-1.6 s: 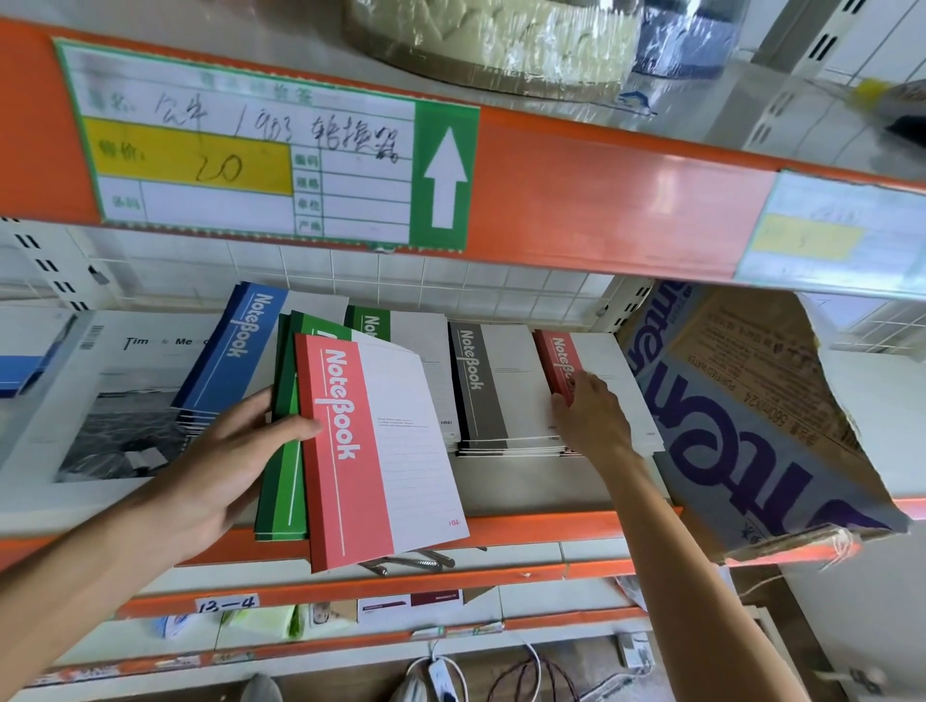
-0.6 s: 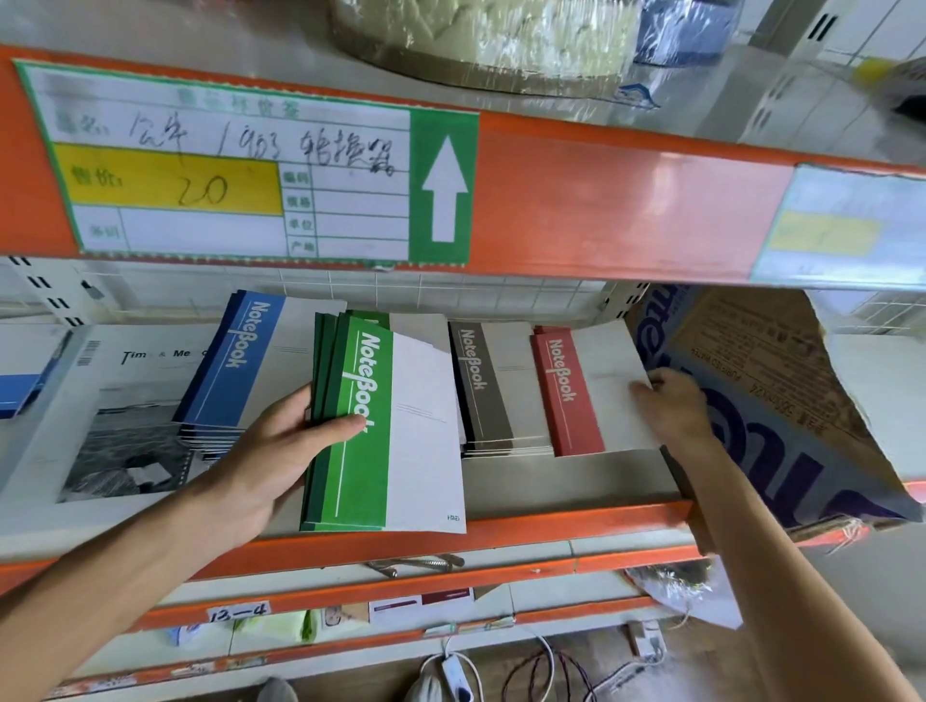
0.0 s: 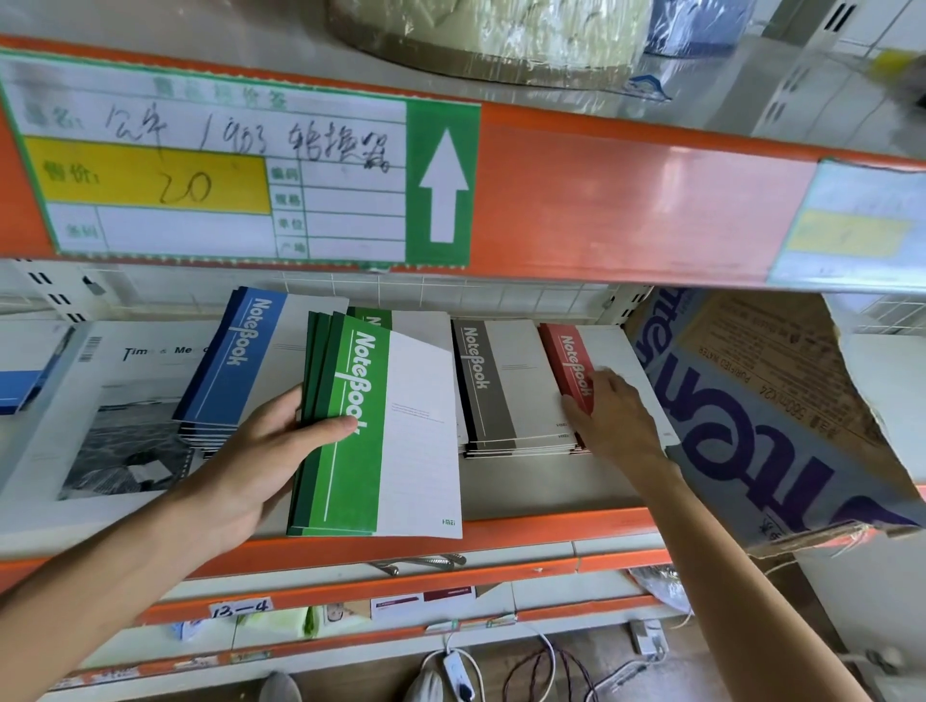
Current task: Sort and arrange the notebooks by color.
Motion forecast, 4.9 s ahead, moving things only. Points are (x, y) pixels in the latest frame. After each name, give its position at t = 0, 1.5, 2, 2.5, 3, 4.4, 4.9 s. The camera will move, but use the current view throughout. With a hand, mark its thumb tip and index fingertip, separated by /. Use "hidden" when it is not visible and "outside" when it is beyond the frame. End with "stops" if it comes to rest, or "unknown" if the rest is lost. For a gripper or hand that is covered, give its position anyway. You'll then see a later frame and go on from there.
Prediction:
green and white notebook: (388, 430) (442, 371) (400, 371) (383, 369) (383, 369) hidden hidden
green and white notebook: hidden (266, 412) (196, 424) (243, 429) (427, 371) (390, 360) hidden
green and white notebook: hidden hidden hidden (139, 439) (193, 420) (284, 426) (408, 367)
left hand: (360, 419)/(359, 384) (228, 392)/(236, 370) (156, 405)/(163, 376) (194, 409)/(199, 377) (143, 394)/(150, 380) (203, 415)/(215, 397) (184, 427)/(202, 369)
right hand: (562, 396)/(592, 374) (479, 372)/(485, 374) (446, 365)/(449, 369) (329, 426)/(330, 445) (461, 371)/(465, 380) (354, 424)/(366, 447) (450, 363)/(452, 379)

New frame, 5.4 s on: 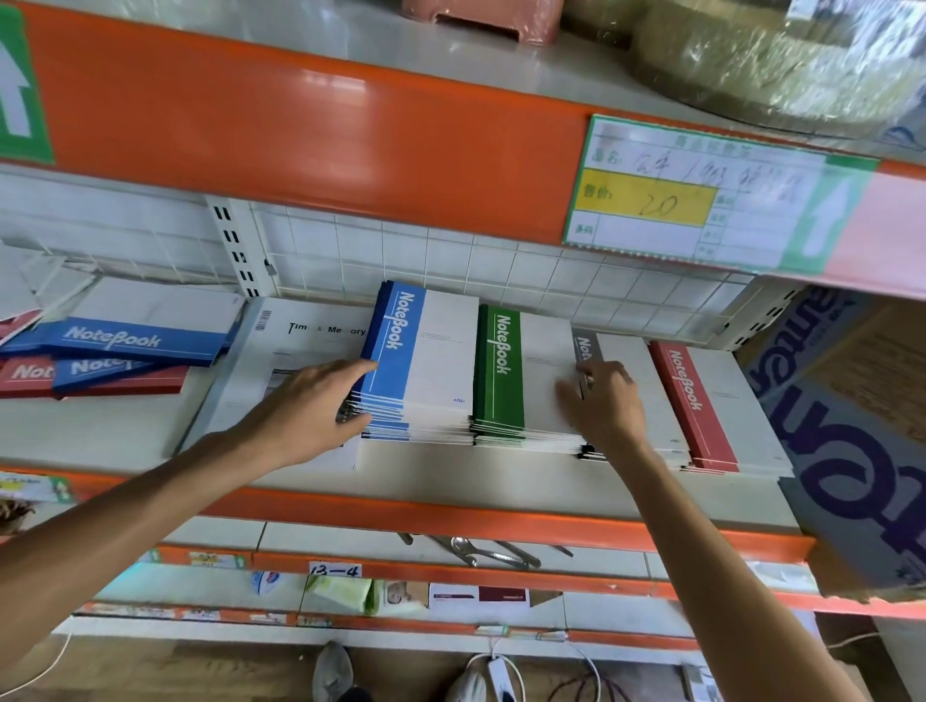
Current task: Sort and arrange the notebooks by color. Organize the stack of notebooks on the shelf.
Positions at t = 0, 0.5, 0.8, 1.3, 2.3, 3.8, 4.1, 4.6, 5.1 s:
left hand: (370, 415)/(378, 357) (380, 413)/(376, 349) (380, 417)/(376, 358) (380, 418)/(364, 350) (204, 418)/(209, 337) outside outside outside outside
right hand: (562, 384)/(575, 375) (448, 429)/(462, 358) (444, 423)/(462, 365) (441, 423)/(464, 363) (290, 414)/(321, 338) outside outside outside (58, 395)/(109, 318)

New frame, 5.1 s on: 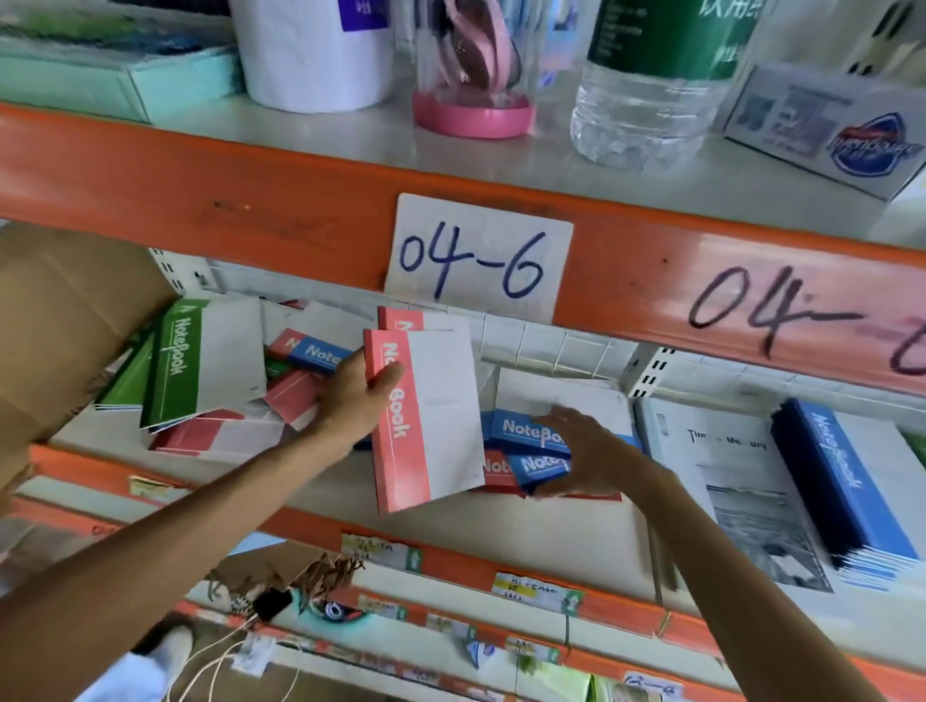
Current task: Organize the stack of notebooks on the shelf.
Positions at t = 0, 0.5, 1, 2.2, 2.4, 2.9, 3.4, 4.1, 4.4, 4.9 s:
bunch of red and white notebooks: (425, 412) (426, 449) (427, 452) (460, 527) (425, 540) (392, 577) (400, 581) (406, 588) (422, 591) (400, 598)
bunch of blue and white notebooks: (557, 412) (554, 416) (554, 405) (414, 437) (396, 441) (365, 466) (376, 471) (377, 476) (399, 479) (358, 524)
bunch of red and white notebooks: (543, 482) (543, 482) (543, 482) (543, 482) (543, 482) (526, 472) (517, 496) (615, 458) (552, 465) (434, 503)
left hand: (400, 363)/(400, 357) (393, 420)/(381, 408) (391, 427)/(378, 419) (408, 424)/(398, 427) (374, 427)/(366, 424) (347, 453)/(338, 441) (350, 457)/(338, 438) (358, 465)/(349, 450) (379, 469)/(371, 462) (352, 429)/(371, 456)
right hand: (531, 494)/(536, 414) (541, 483)/(536, 411) (567, 435)/(550, 412) (438, 459)/(459, 420) (471, 459)/(480, 427) (510, 465)/(552, 408) (509, 444)/(542, 428) (637, 427)/(629, 438) (582, 433)/(566, 443) (462, 459)/(460, 479)

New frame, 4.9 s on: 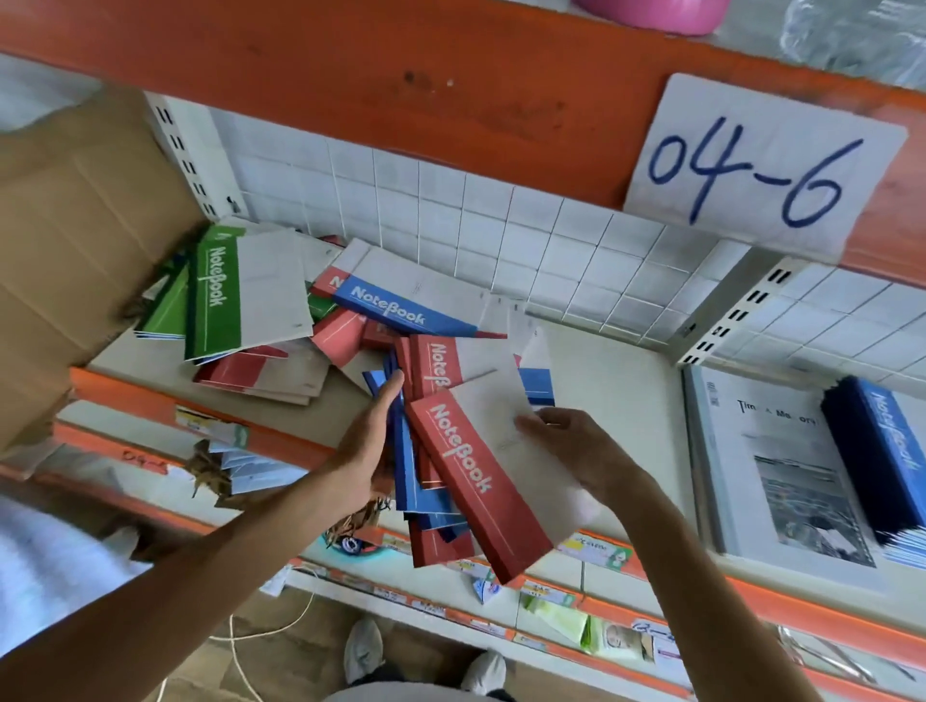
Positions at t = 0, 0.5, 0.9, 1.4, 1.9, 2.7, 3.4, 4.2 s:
bunch of red and white notebooks: (495, 456) (427, 432) (286, 426) (282, 439) (374, 421) (426, 309) hidden hidden
blue and white notebook: (412, 295) (412, 295) (412, 295) (397, 283) (343, 272) (528, 283) (506, 372) (510, 375)
left hand: (410, 376)/(423, 405) (405, 403)/(394, 390) (261, 395)/(256, 380) (253, 407)/(247, 393) (342, 383)/(341, 389) (465, 341)/(469, 303) (504, 364)/(485, 309) (488, 387)/(489, 345)
right hand: (516, 414)/(511, 434) (481, 390)/(490, 394) (426, 379)/(451, 326) (429, 347)/(428, 311) (392, 335)/(397, 308) (535, 325)/(537, 308) (525, 342)/(544, 311) (527, 362)/(537, 353)

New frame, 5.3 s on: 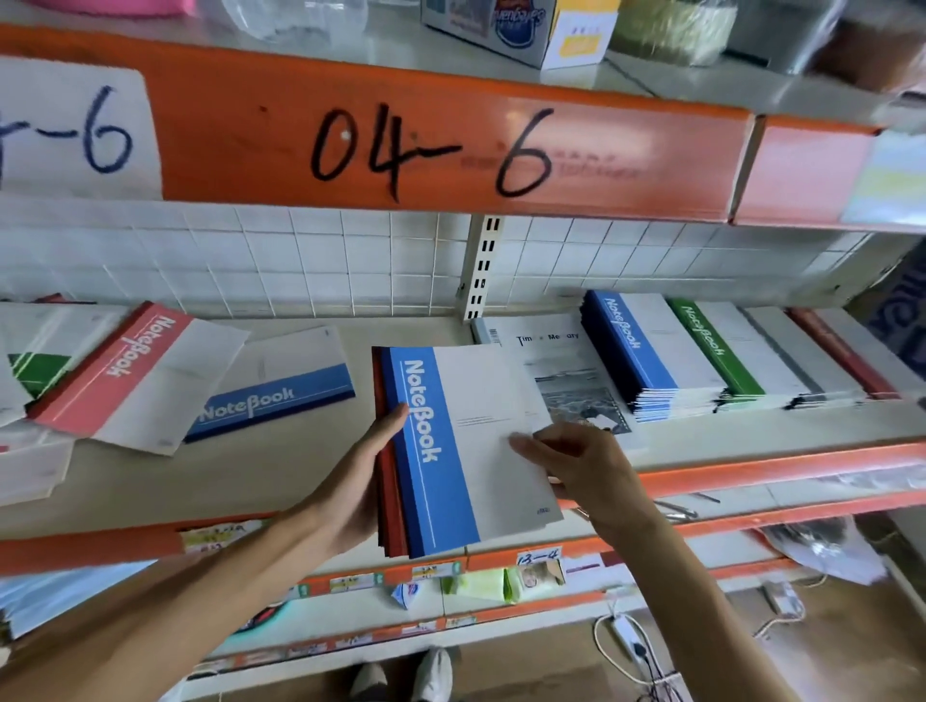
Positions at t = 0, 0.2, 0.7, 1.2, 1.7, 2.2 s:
blue and white notebook: (470, 446) (461, 445) (497, 431) (671, 329) (673, 336) (670, 337)
red and white notebook: (389, 463) (382, 468) (419, 458) (528, 412) (560, 418) (599, 402)
left hand: (414, 406)/(434, 409) (401, 407)/(424, 408) (397, 408)/(414, 413) (479, 391)/(488, 399) (504, 418)/(507, 407) (559, 389)/(571, 398)
right hand: (516, 440)/(525, 456) (507, 441)/(512, 461) (551, 418)/(554, 434) (702, 325)/(704, 332) (701, 334)/(702, 342) (694, 337)/(708, 342)

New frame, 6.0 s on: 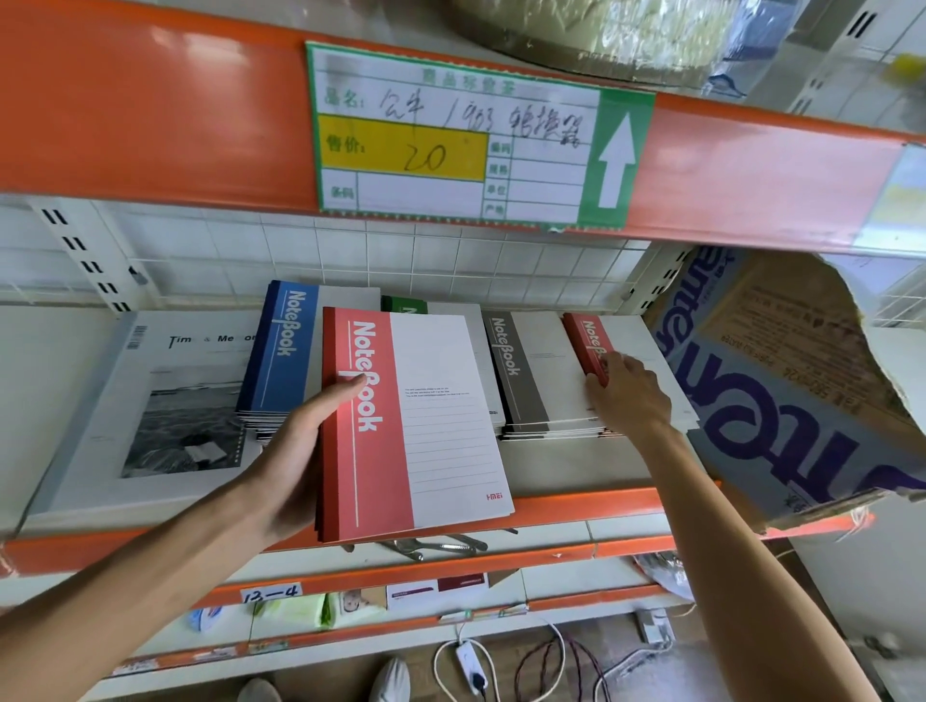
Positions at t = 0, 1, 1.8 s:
red and white notebook: (627, 369) (645, 355) (645, 355)
red and white notebook: (415, 423) (450, 440) (614, 387)
left hand: (342, 371)/(356, 385) (413, 409)/(420, 383) (416, 399)/(408, 387)
right hand: (591, 376)/(609, 360) (498, 428)/(507, 430) (621, 384)/(642, 359)

